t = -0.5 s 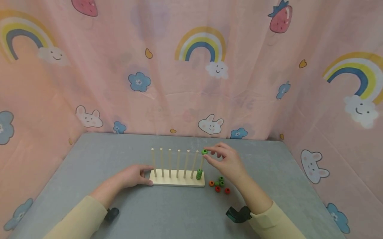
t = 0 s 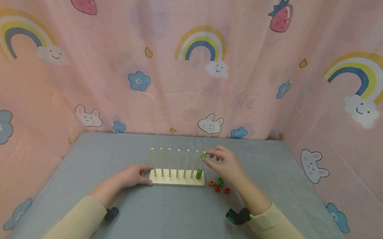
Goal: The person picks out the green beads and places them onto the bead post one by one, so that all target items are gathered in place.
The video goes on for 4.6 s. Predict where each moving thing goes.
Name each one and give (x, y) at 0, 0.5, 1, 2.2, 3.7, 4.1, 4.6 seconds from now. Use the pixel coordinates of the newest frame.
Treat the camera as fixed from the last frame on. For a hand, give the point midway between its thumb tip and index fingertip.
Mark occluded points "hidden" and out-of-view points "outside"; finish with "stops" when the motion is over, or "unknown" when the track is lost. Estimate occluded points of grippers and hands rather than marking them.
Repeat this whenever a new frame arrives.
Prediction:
green wooden bead: (203, 156) (201, 165) (200, 169) stops
green wooden bead: (221, 180) (221, 180) (221, 180) (221, 180) (220, 178) (221, 175) (220, 171)
right hand: (208, 157) (206, 166) (205, 170) (230, 176) (226, 179) (226, 176) (225, 173)

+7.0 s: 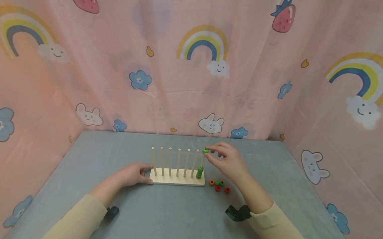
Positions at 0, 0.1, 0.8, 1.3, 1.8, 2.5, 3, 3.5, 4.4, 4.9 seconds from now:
green wooden bead: (205, 151) (205, 151) (203, 158) (202, 166) stops
green wooden bead: (221, 184) (221, 184) (221, 184) (221, 184) (221, 184) (221, 184) (221, 184) (221, 184) (222, 180) (223, 170)
right hand: (210, 152) (209, 152) (208, 159) (206, 167) (207, 166) (220, 174) (228, 180) (226, 182) (226, 181) (227, 171)

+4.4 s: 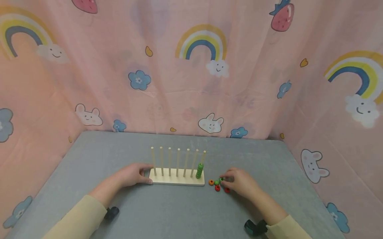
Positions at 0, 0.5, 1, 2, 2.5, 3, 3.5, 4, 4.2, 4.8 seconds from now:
green wooden bead: (222, 179) (223, 170) (220, 161) (210, 151) (206, 150) (205, 152) (203, 160) (202, 163) stops
right hand: (225, 181) (227, 171) (224, 161) (214, 151) (211, 150) (208, 151) (208, 159) (206, 164) (206, 164) (212, 163)

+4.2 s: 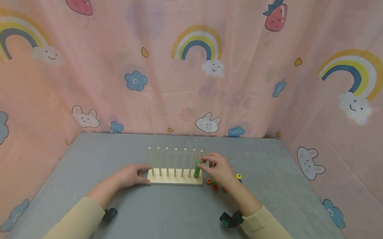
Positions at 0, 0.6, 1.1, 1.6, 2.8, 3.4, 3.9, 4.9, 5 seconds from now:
green wooden bead: (214, 182) (214, 182) (214, 182) (214, 182) (215, 181) (214, 174) (213, 161) (204, 150) (203, 150)
right hand: (203, 163) (209, 162) (221, 172) (222, 178) (218, 181) (219, 173) (217, 161) (208, 150) (208, 150)

